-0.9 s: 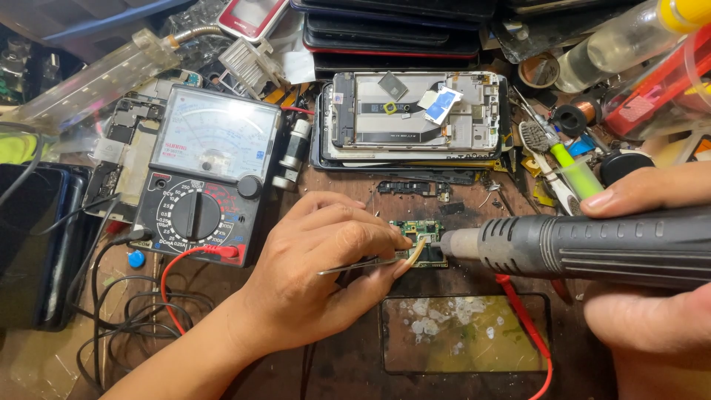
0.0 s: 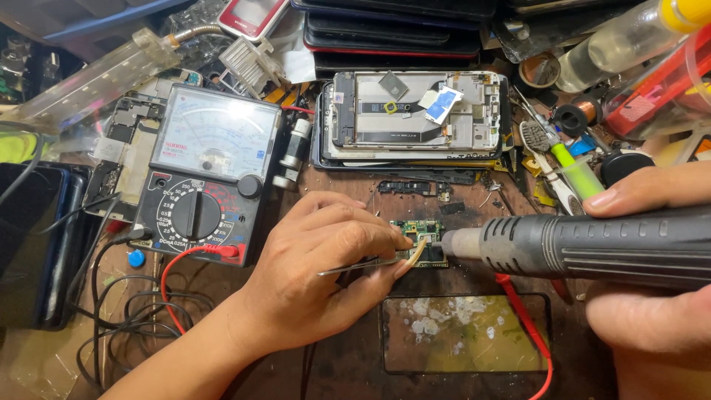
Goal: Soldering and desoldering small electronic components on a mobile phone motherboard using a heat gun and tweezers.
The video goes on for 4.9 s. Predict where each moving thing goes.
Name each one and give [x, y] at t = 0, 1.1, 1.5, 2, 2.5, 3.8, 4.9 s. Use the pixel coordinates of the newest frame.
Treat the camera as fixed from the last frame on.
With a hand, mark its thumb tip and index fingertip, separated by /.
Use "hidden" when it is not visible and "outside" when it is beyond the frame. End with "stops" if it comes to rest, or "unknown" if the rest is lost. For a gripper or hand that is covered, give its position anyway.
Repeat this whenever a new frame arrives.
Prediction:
black hot air gun: [578, 247] [576, 247] [576, 247] [577, 247] [575, 246] [639, 232] [645, 234]
metal tweezers: [362, 264] [362, 265] [362, 264] [359, 265] [357, 264] [343, 248] [354, 258]
left hand: [407, 261]/[398, 250] [405, 262]/[395, 254] [405, 260]/[396, 252] [405, 260]/[397, 250] [404, 260]/[396, 249] [399, 247]/[389, 236] [408, 258]/[389, 255]
right hand: [697, 224]/[615, 224] [692, 216]/[609, 224] [706, 236]/[605, 227] [708, 232]/[609, 224] [679, 218]/[616, 234] outside/[590, 232] outside/[591, 222]

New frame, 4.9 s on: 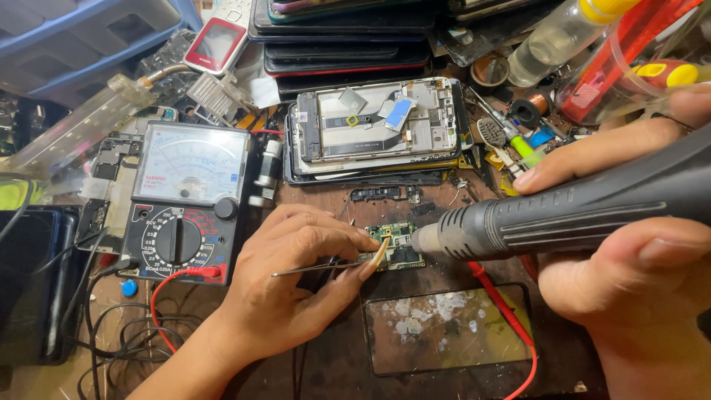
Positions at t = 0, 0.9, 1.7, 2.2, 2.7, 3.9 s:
black hot air gun: [567, 216] [556, 216] stops
right hand: [645, 215]/[532, 210] [652, 219]/[548, 219] [647, 231]/[565, 204] [657, 235]/[533, 214] [654, 230]/[536, 215] [654, 224]/[534, 204]

